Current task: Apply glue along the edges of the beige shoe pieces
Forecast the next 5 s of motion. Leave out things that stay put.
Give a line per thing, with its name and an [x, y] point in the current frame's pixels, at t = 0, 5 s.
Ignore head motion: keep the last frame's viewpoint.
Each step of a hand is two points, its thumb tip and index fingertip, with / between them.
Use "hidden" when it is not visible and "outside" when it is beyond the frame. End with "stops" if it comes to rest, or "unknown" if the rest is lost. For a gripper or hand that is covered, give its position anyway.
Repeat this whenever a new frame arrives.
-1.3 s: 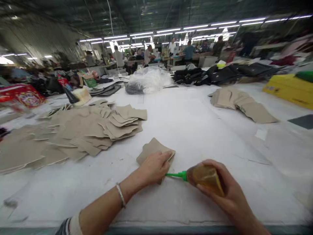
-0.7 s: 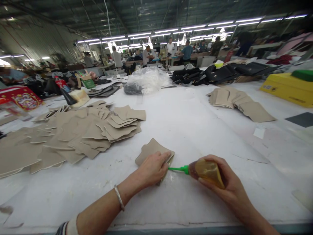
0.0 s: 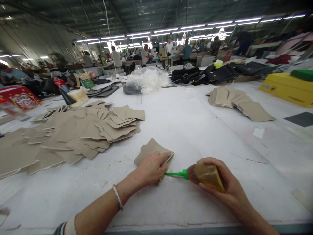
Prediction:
beige shoe piece stack: [154, 157] [187, 96]
left hand: [165, 163]/[173, 155] [149, 153]/[151, 144]

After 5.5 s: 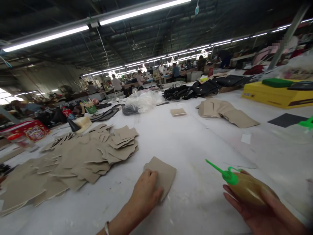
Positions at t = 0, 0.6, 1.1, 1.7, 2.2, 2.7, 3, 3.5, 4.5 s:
amber glue bottle with green nozzle: [246, 189] [231, 184] [234, 183] [205, 175] [200, 173] [201, 174] [202, 173] [201, 176] [201, 192]
left hand: [159, 189]/[159, 177] [167, 189]/[165, 177] [165, 178]/[167, 175] [166, 176]/[176, 172] [166, 176]/[175, 171] [166, 176]/[175, 170] [166, 177]/[174, 169] stops
right hand: [260, 187]/[245, 175] [229, 184]/[229, 168] [230, 182]/[231, 167] [199, 179]/[202, 162] [195, 177]/[197, 161] [196, 177]/[198, 162] [197, 175]/[200, 161] [197, 176]/[200, 162] [198, 191]/[200, 173]

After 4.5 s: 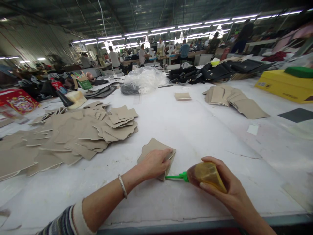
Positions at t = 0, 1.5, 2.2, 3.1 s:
amber glue bottle with green nozzle: [204, 176] [205, 169] [208, 159] [223, 161]
right hand: [202, 175]/[205, 159] [202, 171]/[206, 155] [205, 162]/[211, 148] [229, 159]/[220, 153]

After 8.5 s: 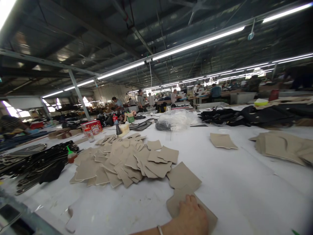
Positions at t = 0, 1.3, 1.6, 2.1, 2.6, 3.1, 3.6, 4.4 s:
beige shoe piece stack: [190, 209] [207, 210] [209, 215] [208, 216] [209, 216] [208, 216] [210, 216] [210, 220]
left hand: outside/[201, 212] [230, 226]/[236, 230] [230, 225]/outside [230, 227]/outside [231, 232]/outside [231, 232]/outside [231, 232]/outside [231, 231]/[240, 230]

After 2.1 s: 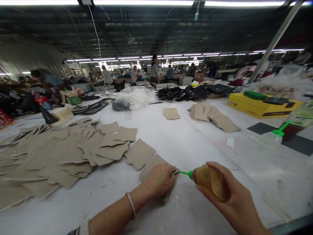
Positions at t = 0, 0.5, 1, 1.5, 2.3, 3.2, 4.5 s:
amber glue bottle with green nozzle: [209, 180] [212, 182] [214, 182] [214, 182] [208, 200] [212, 195] [214, 190]
right hand: [200, 182]/[207, 165] [205, 183]/[211, 168] [207, 183]/[214, 169] [208, 183]/[215, 170] [205, 197]/[209, 180] [205, 201]/[211, 182] [209, 190]/[214, 175]

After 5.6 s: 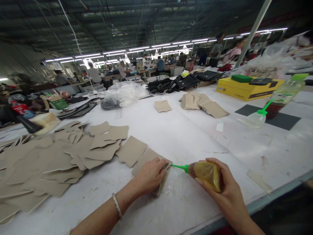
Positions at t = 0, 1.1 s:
right hand: [200, 176]/[208, 161] [201, 180]/[203, 166]

